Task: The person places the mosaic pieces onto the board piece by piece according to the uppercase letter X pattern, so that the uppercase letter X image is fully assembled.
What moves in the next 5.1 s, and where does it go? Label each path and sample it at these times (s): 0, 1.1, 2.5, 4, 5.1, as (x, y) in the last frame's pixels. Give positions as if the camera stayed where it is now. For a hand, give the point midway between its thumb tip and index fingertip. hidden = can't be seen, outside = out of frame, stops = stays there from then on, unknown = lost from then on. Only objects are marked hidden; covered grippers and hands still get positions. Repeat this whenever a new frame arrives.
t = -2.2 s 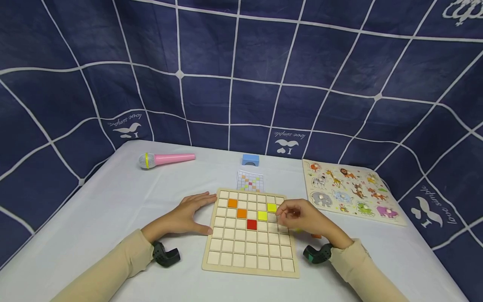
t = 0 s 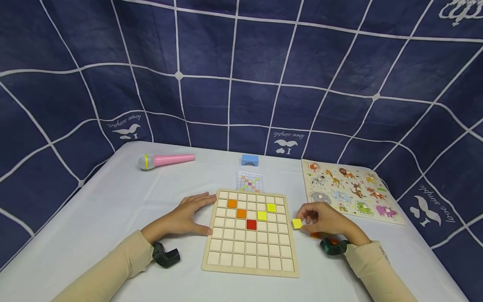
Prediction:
yellow square mosaic tile: (297, 223) (273, 225) (245, 231) (240, 234) (240, 234)
right hand: (299, 229) (275, 232) (246, 236) (253, 237) (304, 226)

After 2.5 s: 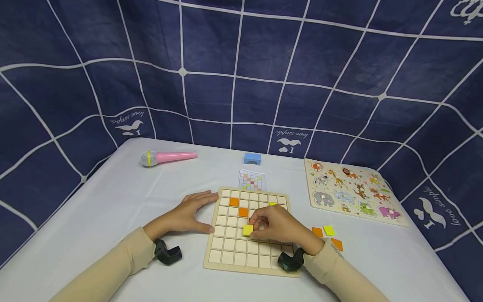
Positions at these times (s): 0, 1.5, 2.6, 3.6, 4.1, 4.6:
orange square mosaic tile: (318, 232) (318, 232) (318, 232) (318, 232) (315, 231) (306, 228)
right hand: (248, 235) (255, 237) (306, 227) (321, 238) (318, 236) (310, 234)

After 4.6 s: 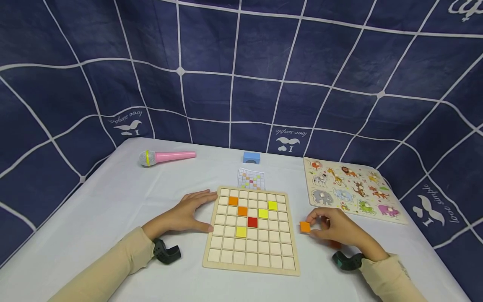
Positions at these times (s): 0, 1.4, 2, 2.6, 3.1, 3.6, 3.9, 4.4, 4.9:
orange square mosaic tile: (305, 226) (275, 231) (265, 233) stops
right hand: (308, 232) (277, 236) (267, 239) (267, 239) (281, 237) (303, 228) (315, 227) (330, 228) (331, 231)

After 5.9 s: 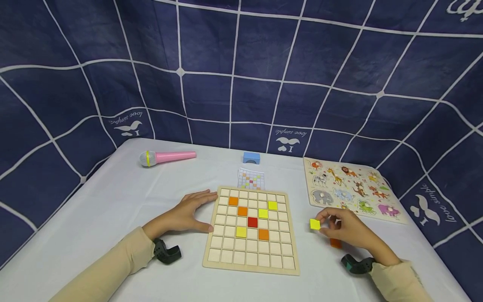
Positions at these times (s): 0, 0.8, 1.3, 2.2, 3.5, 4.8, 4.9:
yellow square mosaic tile: (315, 224) (289, 224) (274, 226) (250, 233) (230, 242) stops
right hand: (319, 229) (292, 230) (276, 232) (252, 239) (231, 248) (252, 243) (258, 241)

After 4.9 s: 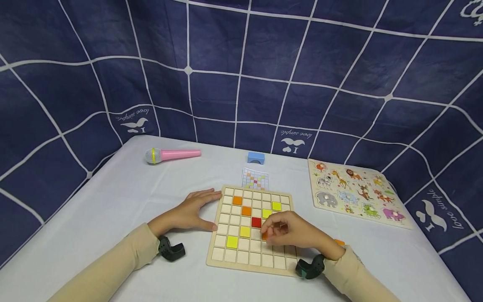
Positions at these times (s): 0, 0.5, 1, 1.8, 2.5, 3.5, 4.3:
orange square mosaic tile: (340, 243) (340, 243) (340, 243) (340, 243) (333, 242) (303, 236) (283, 245)
right hand: (263, 242) (287, 236) (310, 233) (339, 240) (334, 246) (303, 243) (283, 253)

